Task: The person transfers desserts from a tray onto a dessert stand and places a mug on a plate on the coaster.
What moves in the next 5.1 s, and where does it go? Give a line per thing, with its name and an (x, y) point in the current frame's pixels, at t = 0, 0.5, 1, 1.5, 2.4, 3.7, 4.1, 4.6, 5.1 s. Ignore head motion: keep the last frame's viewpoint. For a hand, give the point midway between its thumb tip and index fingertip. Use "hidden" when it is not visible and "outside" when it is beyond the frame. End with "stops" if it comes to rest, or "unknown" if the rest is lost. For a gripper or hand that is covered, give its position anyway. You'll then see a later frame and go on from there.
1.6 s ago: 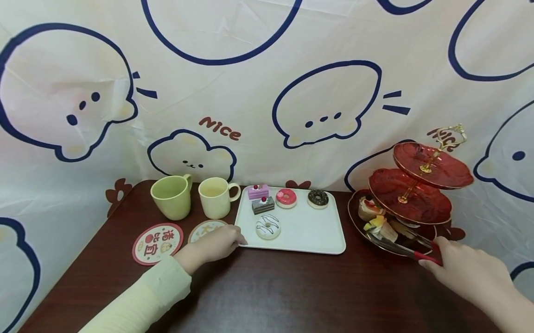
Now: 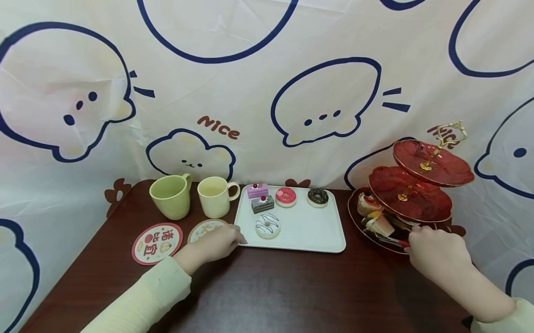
metal tongs with red handles: (399, 239) (407, 245) (419, 250) (413, 241) (430, 238) (412, 245) (426, 251) (432, 257) (436, 257)
cupcake with yellow fruit topping: (380, 224) (378, 224) (388, 227) (392, 227) (380, 225) (386, 221) (391, 222) stops
right hand: (410, 251) (419, 257) (431, 264) (429, 253) (396, 240) (427, 257) (439, 268) (444, 269) (451, 276)

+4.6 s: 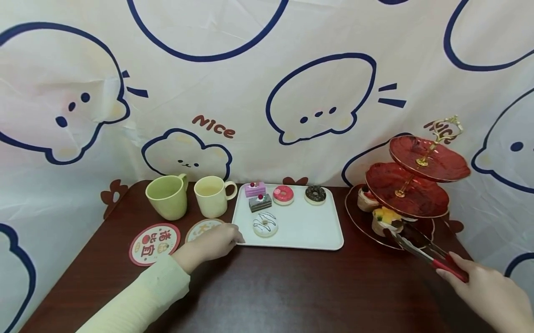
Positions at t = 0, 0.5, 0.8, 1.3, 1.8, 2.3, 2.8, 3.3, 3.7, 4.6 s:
metal tongs with red handles: (430, 253) (433, 252) (437, 255) (427, 253) (398, 241) (350, 218) (314, 227) (301, 232) (295, 232) (288, 232)
right hand: (442, 264) (449, 271) (456, 275) (443, 275) (413, 254) (364, 229) (325, 232) (310, 238) (303, 237) (296, 237)

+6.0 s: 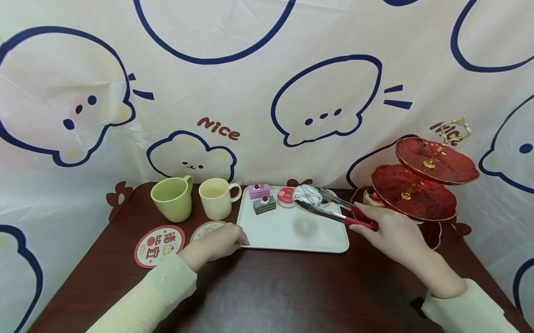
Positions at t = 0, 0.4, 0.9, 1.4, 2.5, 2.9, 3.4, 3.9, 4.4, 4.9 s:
metal tongs with red handles: (337, 208) (360, 203) (397, 199) (423, 202) (421, 202) (421, 202) (424, 201) (408, 202) (379, 200) (348, 203)
white donut with chocolate drizzle: (307, 196) (328, 189) (362, 181) (389, 183) (390, 189) stops
right hand: (348, 216) (373, 214) (410, 212) (437, 214) (435, 216) (437, 216) (438, 215) (425, 214) (390, 211) (358, 210)

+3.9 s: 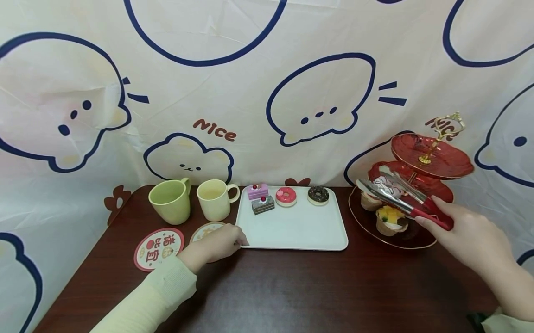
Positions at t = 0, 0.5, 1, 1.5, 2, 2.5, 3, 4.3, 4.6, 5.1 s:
metal tongs with red handles: (405, 198) (376, 197) (345, 201) (327, 205) (315, 204) (308, 208) (304, 207) (316, 208) (319, 209) (330, 218)
pink frosted donut: (286, 196) (286, 196) (286, 196) (286, 196) (286, 196) (286, 196) (286, 197) (292, 197) (292, 198) (299, 206)
right hand: (421, 210) (387, 208) (355, 208) (337, 213) (325, 213) (318, 213) (313, 212) (322, 213) (326, 215) (336, 222)

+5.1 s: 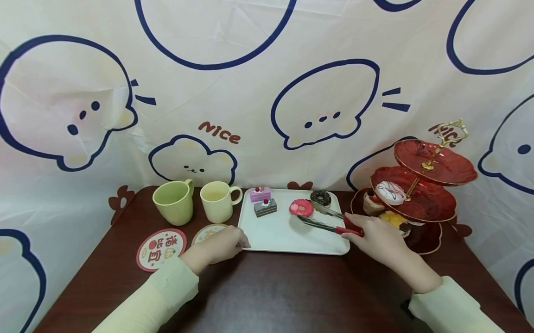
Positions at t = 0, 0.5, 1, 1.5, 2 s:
metal tongs with red handles: (332, 221) (347, 226) (370, 226) (400, 223) (426, 220)
pink frosted donut: (301, 209) (314, 213) (336, 210) (359, 202) (382, 198)
right hand: (338, 225) (355, 233) (383, 237) (416, 234) (443, 233)

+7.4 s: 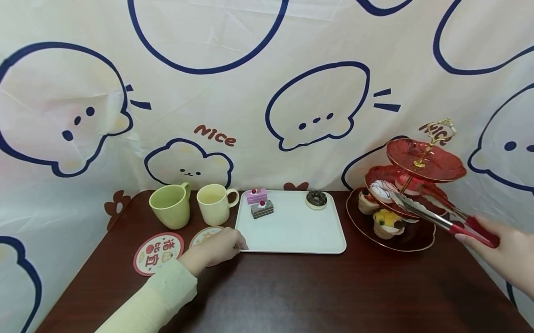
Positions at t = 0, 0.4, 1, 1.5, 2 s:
metal tongs with red handles: (445, 214) (429, 208) (379, 203) (347, 207) (342, 210)
right hand: (462, 222) (445, 221) (393, 213) (359, 214) (353, 219)

